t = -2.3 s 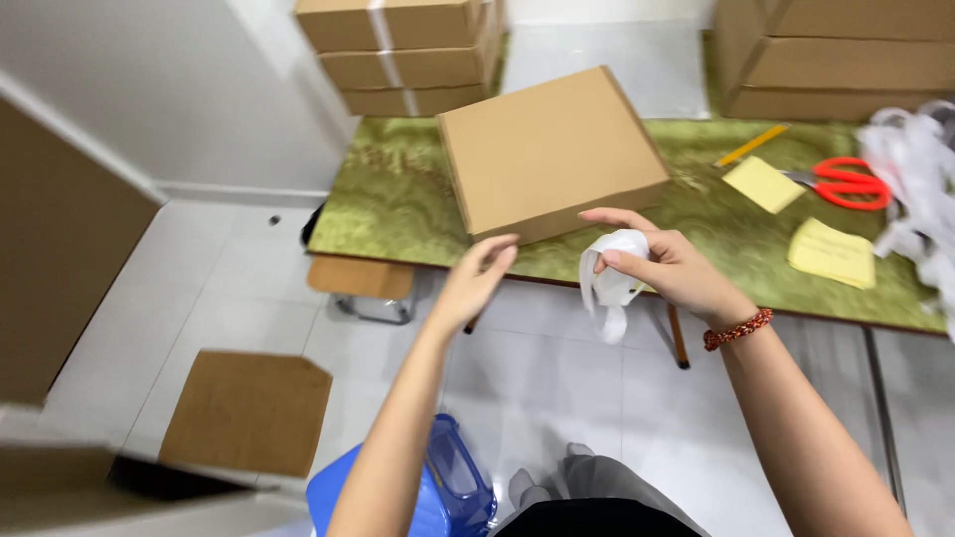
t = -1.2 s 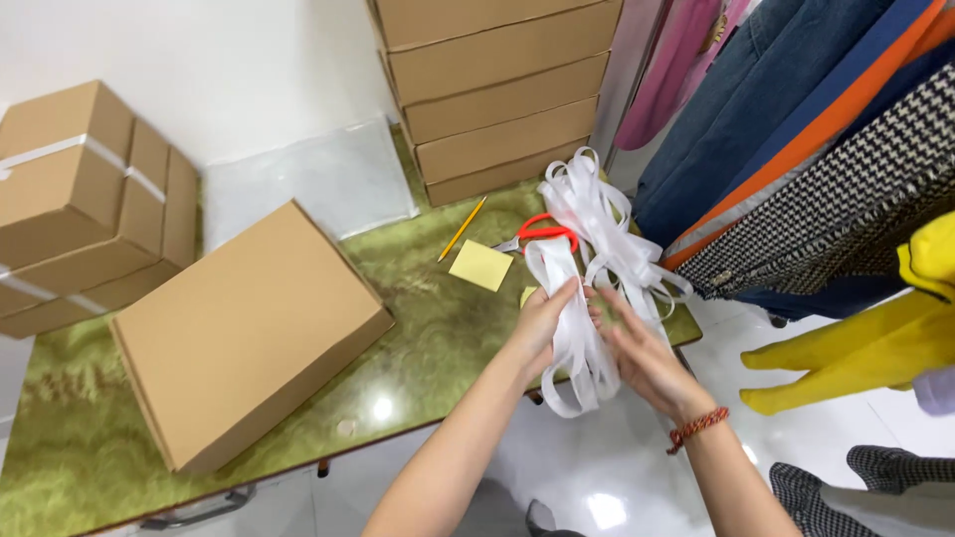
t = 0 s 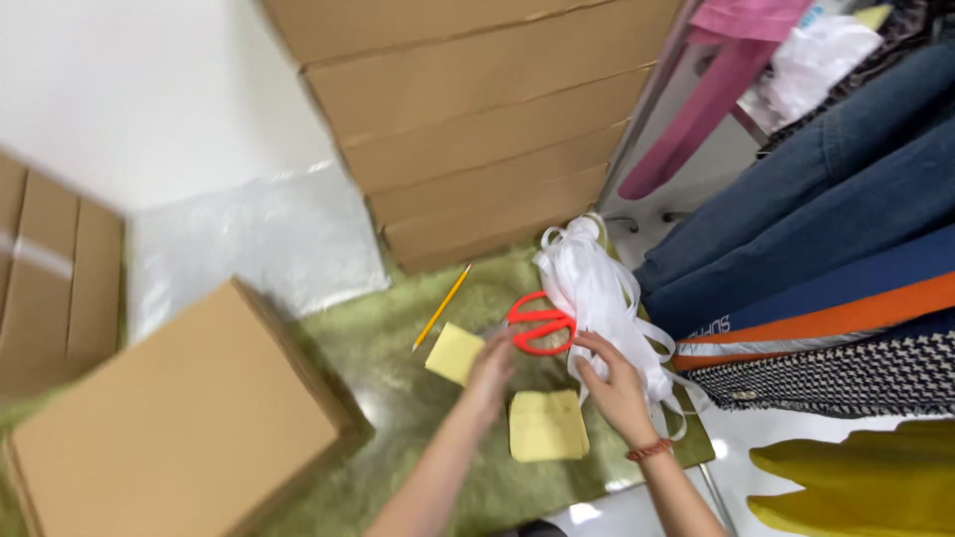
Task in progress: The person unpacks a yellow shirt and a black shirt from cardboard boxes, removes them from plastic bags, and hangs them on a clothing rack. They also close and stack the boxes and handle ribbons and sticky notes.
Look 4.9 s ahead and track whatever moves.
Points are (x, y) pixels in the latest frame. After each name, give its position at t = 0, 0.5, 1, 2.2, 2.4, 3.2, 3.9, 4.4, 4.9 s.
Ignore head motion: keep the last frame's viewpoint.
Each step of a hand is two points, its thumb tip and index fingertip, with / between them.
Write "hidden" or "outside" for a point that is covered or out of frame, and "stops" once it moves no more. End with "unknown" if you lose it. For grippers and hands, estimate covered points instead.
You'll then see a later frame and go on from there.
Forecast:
brown cardboard box with hinged lid: (176, 425) (176, 425) (219, 414) outside outside outside outside stops
clear plastic zip bag: hidden hidden hidden hidden hidden outside (149, 517) (185, 495) (121, 508)
black printed T-shirt: hidden hidden hidden hidden hidden outside outside (104, 528) outside
left hand: (509, 346)/(517, 328) outside/(254, 535) outside outside outside outside outside outside outside
right hand: (580, 359)/(573, 341) (391, 449)/(385, 422) (346, 373)/(355, 358) (233, 512)/(248, 503) (271, 483)/(280, 471) (264, 514)/(274, 459) (265, 523)/(256, 438) (264, 514)/(197, 462) (166, 480)/(147, 414)

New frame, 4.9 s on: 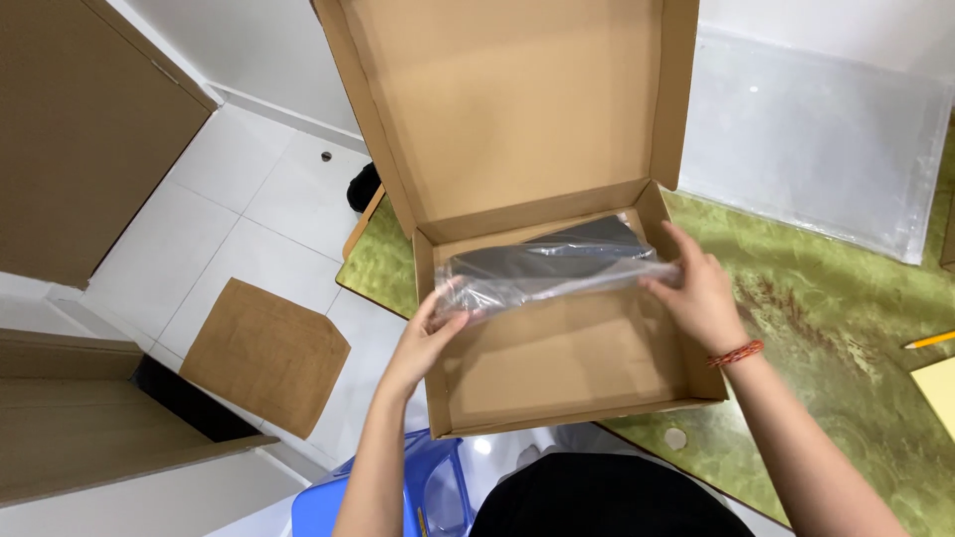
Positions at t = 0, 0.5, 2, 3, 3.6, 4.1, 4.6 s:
clear plastic zip bag: (555, 272) (551, 260) (590, 351) (562, 394) (595, 383) (602, 404) (604, 393)
black printed T-shirt: (549, 261) (549, 262) (509, 440) (546, 439) (560, 440) (557, 442) (560, 424)
left hand: (469, 318)/(457, 278) (433, 283)/(423, 279) (423, 478)/(423, 468) (400, 512)/(404, 522) (446, 507)/(432, 478) outside/(668, 502) (601, 510)/(625, 489)
right hand: (638, 285)/(664, 222) (689, 224)/(695, 195) (578, 411)/(627, 337) (686, 348)/(699, 349) (862, 360)/(857, 361) (846, 383)/(837, 382) (857, 388)/(851, 388)

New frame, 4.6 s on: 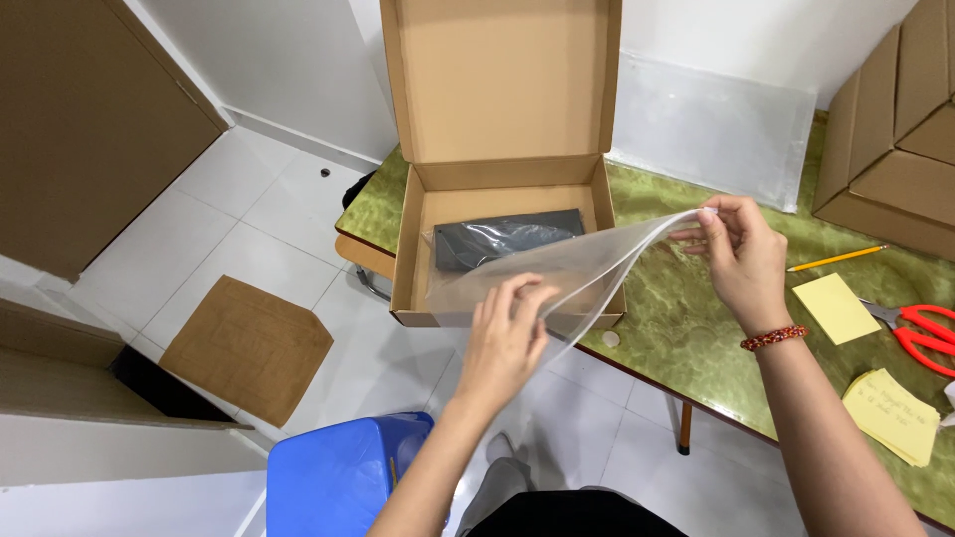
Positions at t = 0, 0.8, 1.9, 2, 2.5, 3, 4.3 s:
clear plastic zip bag: (549, 273) (526, 279) (545, 316) (547, 318) (565, 314) (616, 234) (505, 256)
black printed T-shirt: (507, 240) (516, 243) (514, 245) (515, 247) (490, 227) (502, 213) (675, 267)
left hand: (539, 325)/(553, 291) (433, 302)/(444, 230) (385, 263)/(402, 242) (384, 260)/(400, 238) (392, 241)/(400, 219) (431, 240)/(425, 243) (351, 274)/(354, 282)
right hand: (703, 213)/(700, 216) (532, 361)/(531, 291) (508, 274)/(483, 237) (503, 273)/(481, 234) (504, 236)/(488, 202) (516, 167)/(517, 185) (663, 243)/(663, 234)

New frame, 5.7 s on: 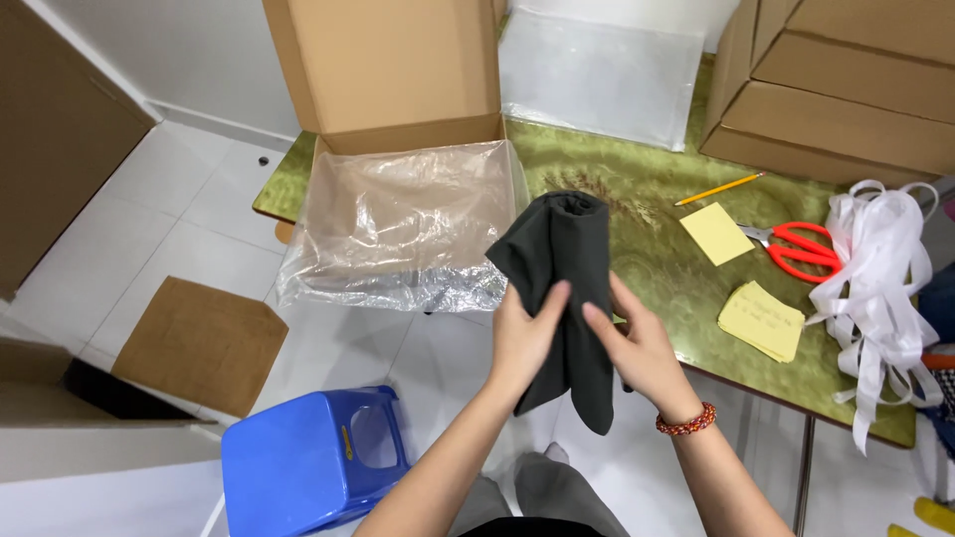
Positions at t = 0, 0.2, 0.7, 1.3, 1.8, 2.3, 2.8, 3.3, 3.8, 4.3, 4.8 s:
black printed T-shirt: (564, 298) (554, 304) (559, 409) (558, 369) (545, 352) (572, 355) (569, 361) (537, 388) (561, 388) (613, 379) (643, 426)
left hand: (565, 286)/(542, 267) (503, 273)/(453, 252) (505, 334)/(520, 279) (469, 286)/(471, 282) (461, 314)/(454, 320) (467, 300)/(475, 281) (522, 314)/(531, 324) (529, 312)/(545, 319) (535, 346)/(543, 331) (565, 434)/(577, 353) (639, 390)/(638, 388)
right hand: (588, 304)/(598, 261) (613, 299)/(606, 279) (560, 356)/(552, 333) (663, 336)/(626, 304) (623, 345)/(619, 318) (611, 308)/(619, 297) (671, 308)/(669, 286) (585, 362)/(578, 314) (586, 354)/(589, 326) (654, 317)/(647, 299) (735, 356)/(725, 340)

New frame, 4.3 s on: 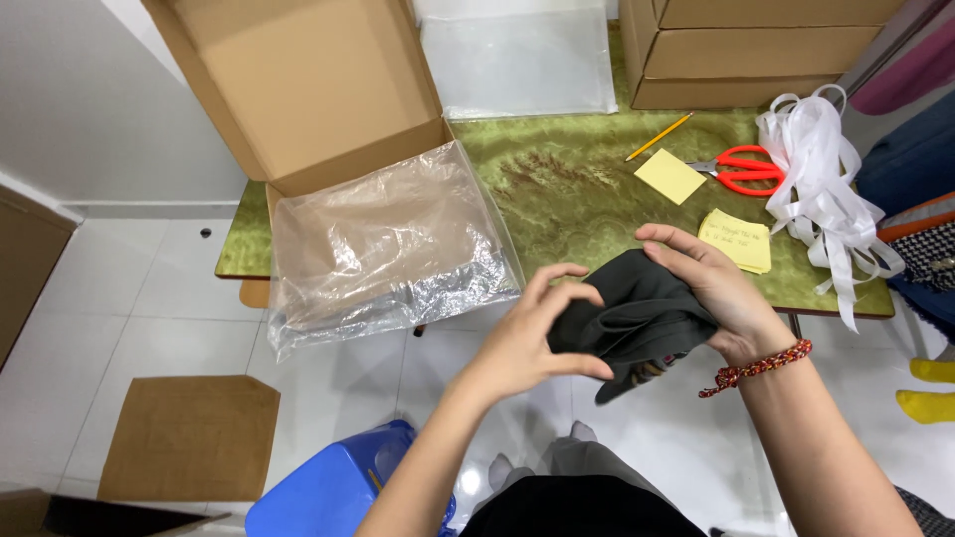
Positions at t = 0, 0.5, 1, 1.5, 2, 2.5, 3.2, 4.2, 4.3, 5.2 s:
black printed T-shirt: (634, 316) (672, 352) (855, 384) outside outside outside outside outside outside outside
left hand: (611, 375)/(597, 300) (664, 313)/(661, 314) (921, 314)/(901, 323) outside outside outside outside outside outside outside
right hand: (651, 251)/(639, 239) (730, 266)/(716, 257) outside/(924, 368) outside unknown

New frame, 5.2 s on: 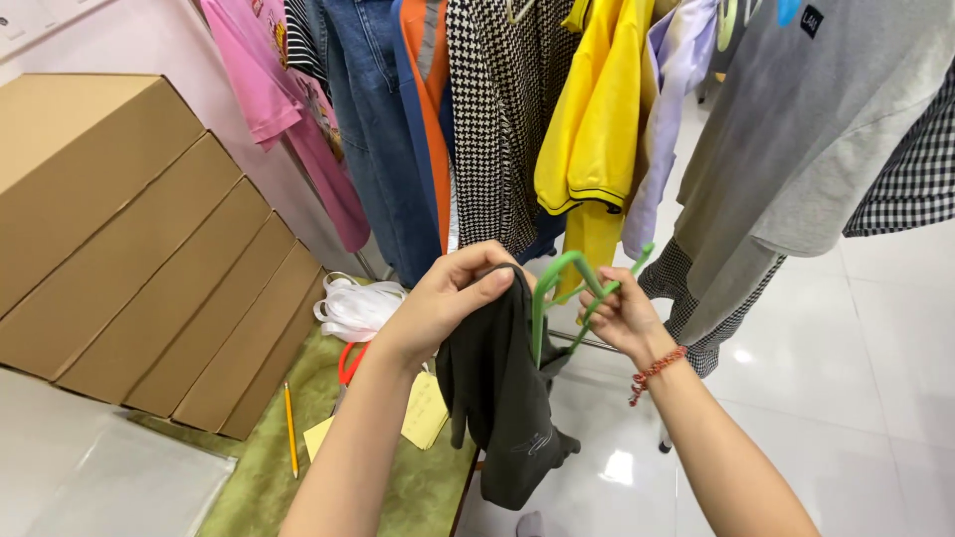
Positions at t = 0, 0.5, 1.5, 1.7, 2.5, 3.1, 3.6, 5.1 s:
black printed T-shirt: (500, 388) (553, 371) (643, 371) (663, 381) (781, 423) (707, 370) (771, 442) (756, 183)
green plastic hanger: (575, 291) (656, 279) (730, 279) (709, 300) (834, 330) (722, 252) (750, 268) outside
left hand: (520, 270)/(528, 278) (458, 283)/(465, 293) (538, 302)/(548, 297) (576, 315)/(587, 306) (742, 313)/(735, 302) (649, 245)/(649, 244) (675, 266)/(687, 270) (685, 165)/(711, 148)
right hand: (599, 271)/(614, 288) (723, 244)/(759, 272) (757, 235)/(763, 246) (735, 270)/(729, 276) (881, 311)/(857, 294) outside outside/(874, 435) (894, 75)/(893, 34)

